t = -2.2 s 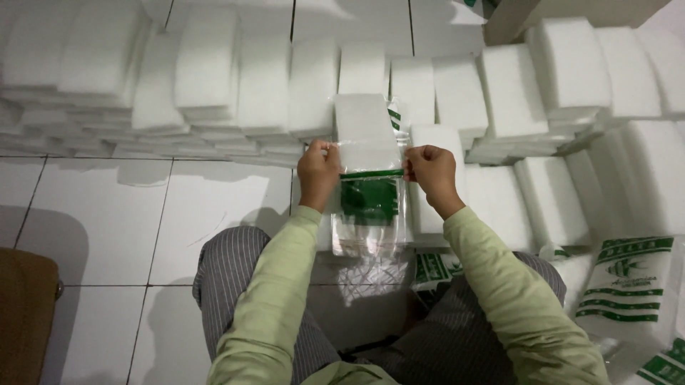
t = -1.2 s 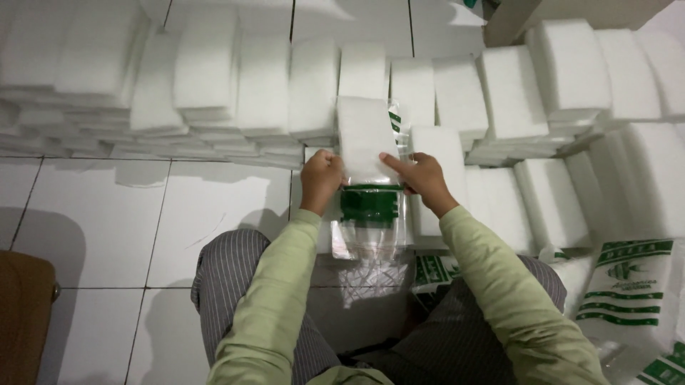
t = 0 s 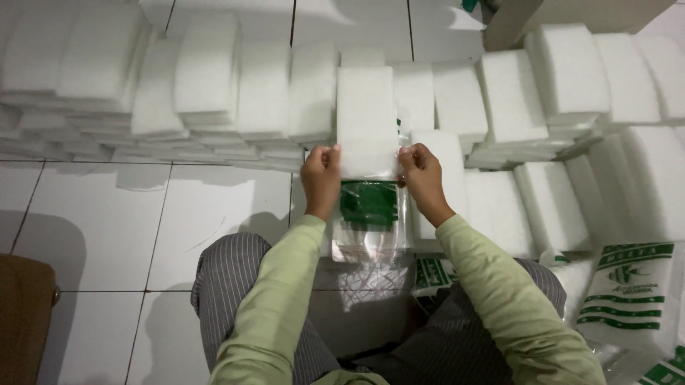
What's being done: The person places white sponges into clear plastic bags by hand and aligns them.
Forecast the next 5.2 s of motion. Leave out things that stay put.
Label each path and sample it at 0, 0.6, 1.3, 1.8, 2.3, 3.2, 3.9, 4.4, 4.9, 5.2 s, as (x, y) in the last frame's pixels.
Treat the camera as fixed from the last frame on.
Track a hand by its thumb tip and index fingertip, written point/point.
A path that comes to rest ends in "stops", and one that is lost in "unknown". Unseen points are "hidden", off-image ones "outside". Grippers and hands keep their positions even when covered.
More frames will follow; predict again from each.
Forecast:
white sponge packed in green-printed clear bag: (367, 126) (365, 148) (365, 123) (371, 111) (362, 122) (372, 173) (569, 126) hidden hidden hidden
left hand: (337, 148)/(337, 155) (340, 166)/(338, 168) (346, 140)/(340, 145) (321, 136)/(332, 136) (316, 131)/(315, 118) (382, 153)/(352, 144) (364, 158)/(361, 150) (361, 242)/(367, 226) (372, 197)/(367, 204) (367, 192)/(369, 200)
right hand: (402, 148)/(400, 159) (382, 151)/(412, 159) (399, 144)/(418, 139) (398, 142)/(393, 161) (404, 162)/(417, 113) (398, 137)/(407, 134) (577, 131)/(571, 146) unknown

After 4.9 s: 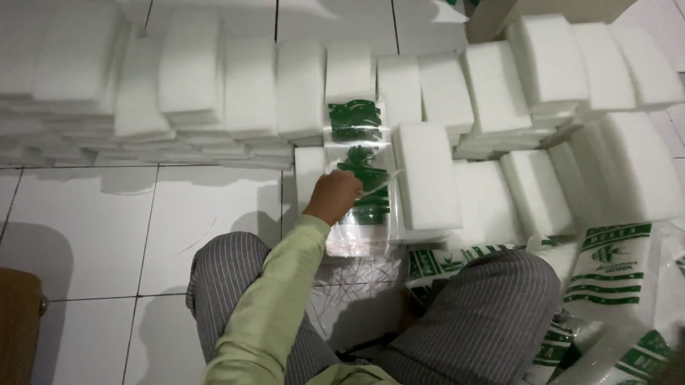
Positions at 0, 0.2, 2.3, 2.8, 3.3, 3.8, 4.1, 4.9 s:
white sponge: hidden hidden hidden (546, 84) (337, 133) (365, 138) (365, 152) (390, 186)
left hand: (358, 193)/(353, 200) (352, 188)/(354, 195) (341, 224)/(339, 229) (383, 201)/(379, 183) (345, 145)/(297, 126) (357, 169)/(327, 103) (361, 178)/(337, 112) (366, 172)/(356, 151)
right hand: (620, 206)/(640, 182) (450, 197)/(452, 175) unknown

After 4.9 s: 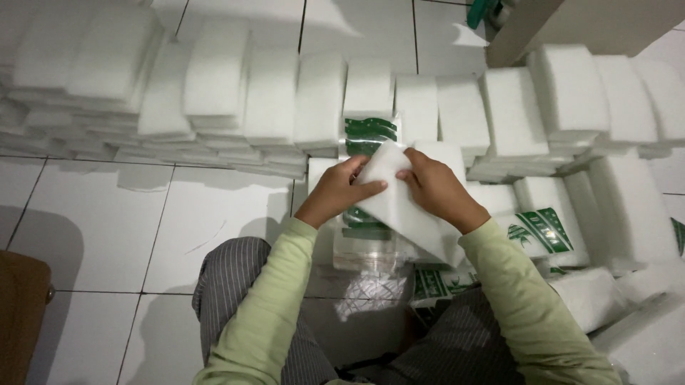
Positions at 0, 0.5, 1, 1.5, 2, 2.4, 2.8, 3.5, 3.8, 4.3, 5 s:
white sponge: (409, 201) (429, 195) (432, 199) (455, 184) (452, 188) (452, 190) (412, 225) (436, 209) (447, 198) (433, 195) (430, 205)
clear plastic bag with green print: (368, 192) (368, 192) (368, 192) (368, 192) (368, 188) (367, 189) (369, 171) (369, 150) (379, 131) (366, 127) (366, 135)
left hand: (388, 185)/(377, 165) (374, 196)/(375, 177) (360, 180)/(364, 175) (365, 216)/(366, 215) (359, 227)/(356, 230) (354, 227)/(354, 230) (359, 178)/(361, 180) (363, 157)/(369, 148) (364, 163)/(373, 158) (357, 168)/(367, 159) (370, 173)/(381, 156)
right hand: (398, 173)/(404, 155) (407, 183)/(394, 170) (379, 194)/(374, 164) (418, 162)/(406, 144) (416, 174)/(405, 153) (413, 176)/(406, 157) (397, 217)/(388, 206) (398, 200)/(389, 177) (407, 186)/(397, 163) (409, 185)/(400, 158) (393, 183)/(393, 162)

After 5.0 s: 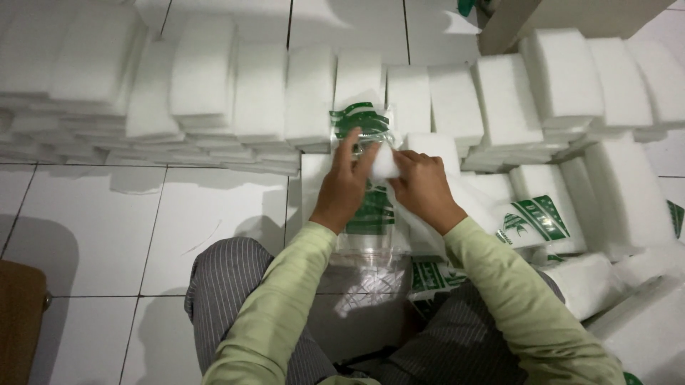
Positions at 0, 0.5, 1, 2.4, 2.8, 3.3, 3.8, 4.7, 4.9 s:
white sponge: (428, 198) (410, 220) (407, 221) (394, 212) (373, 191) (378, 188) (360, 168) (344, 137) (341, 135)
clear plastic bag with green print: (361, 128) (360, 131) (368, 139) (361, 135) (342, 120) (357, 126) (333, 117) (319, 94) (315, 92)
left hand: (367, 168)/(378, 149) (372, 164)/(377, 162) (369, 162)/(360, 156) (373, 151)/(344, 157) (335, 133)/(336, 131) (371, 150)/(368, 152) (354, 139)/(349, 144) (341, 126)/(337, 132) (338, 126)/(333, 131)
right hand: (391, 177)/(390, 155) (384, 174)/(391, 157) (385, 172)/(404, 159) (368, 185)/(399, 154) (382, 174)/(395, 169) (400, 161)/(401, 168) (384, 176)/(389, 172) (382, 183)/(392, 168) (380, 174)/(384, 178)

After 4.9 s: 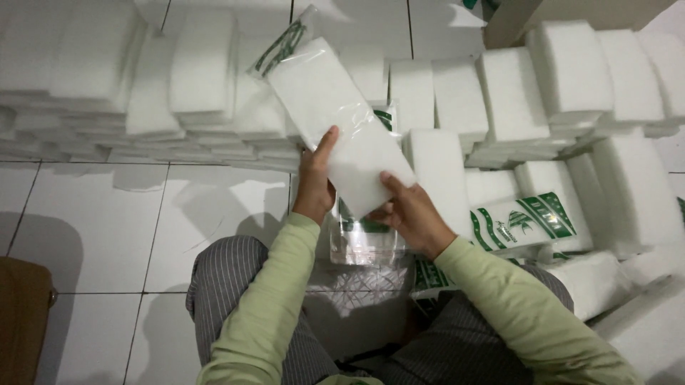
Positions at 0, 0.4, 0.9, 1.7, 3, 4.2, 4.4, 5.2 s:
white sponge: (341, 128) (359, 107) (344, 124) (350, 109) (356, 102) (360, 91) (356, 91) (308, 88)
clear plastic bag with green print: (314, 83) (350, 88) (334, 99) (354, 115) (359, 118) (361, 108) (358, 109) (318, 103)
left hand: (338, 119)/(333, 124) (394, 152)/(386, 155) (351, 128)/(340, 132) (370, 136)/(352, 133) (358, 130)/(326, 118) (340, 131)/(328, 113) (338, 133)/(323, 115) (299, 117)/(282, 109)
right hand: (381, 168)/(385, 172) (401, 171)/(404, 151) (373, 180)/(377, 175) (377, 165)/(381, 176) (418, 136)/(407, 120) (334, 210)/(333, 194) (335, 207)/(338, 203) (495, 119)/(500, 127)

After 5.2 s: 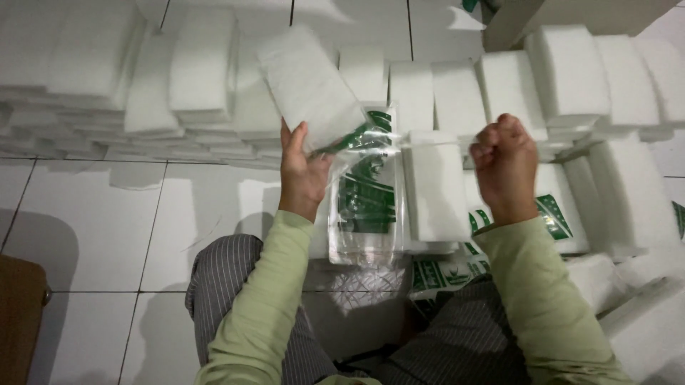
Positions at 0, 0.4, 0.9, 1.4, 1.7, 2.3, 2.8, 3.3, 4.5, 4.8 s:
white sponge: (310, 90) (312, 93) (314, 91) (318, 93) (319, 91) (389, 138) (375, 178) (377, 186) (370, 185) (370, 186)
clear plastic bag with green print: (320, 105) (321, 106) (323, 106) (326, 108) (327, 107) (384, 147) (375, 173) (379, 179) (371, 177) (370, 179)
left hand: (301, 118)/(284, 110) (307, 118)/(277, 108) (320, 120)/(279, 100) (322, 124)/(281, 102) (321, 120)/(284, 98) (339, 130)/(348, 112) (342, 134)/(357, 126) (346, 136)/(360, 132) (334, 115)/(341, 114) (320, 126)/(330, 121)
right hand: (496, 122)/(501, 131) (377, 276)/(375, 271) (365, 202)/(380, 200) (365, 194)/(366, 194) (397, 183)/(389, 180) (398, 149)/(424, 108) (447, 118)/(434, 93) (468, 102)/(455, 99) (469, 117)/(452, 106) (425, 138)/(414, 138)

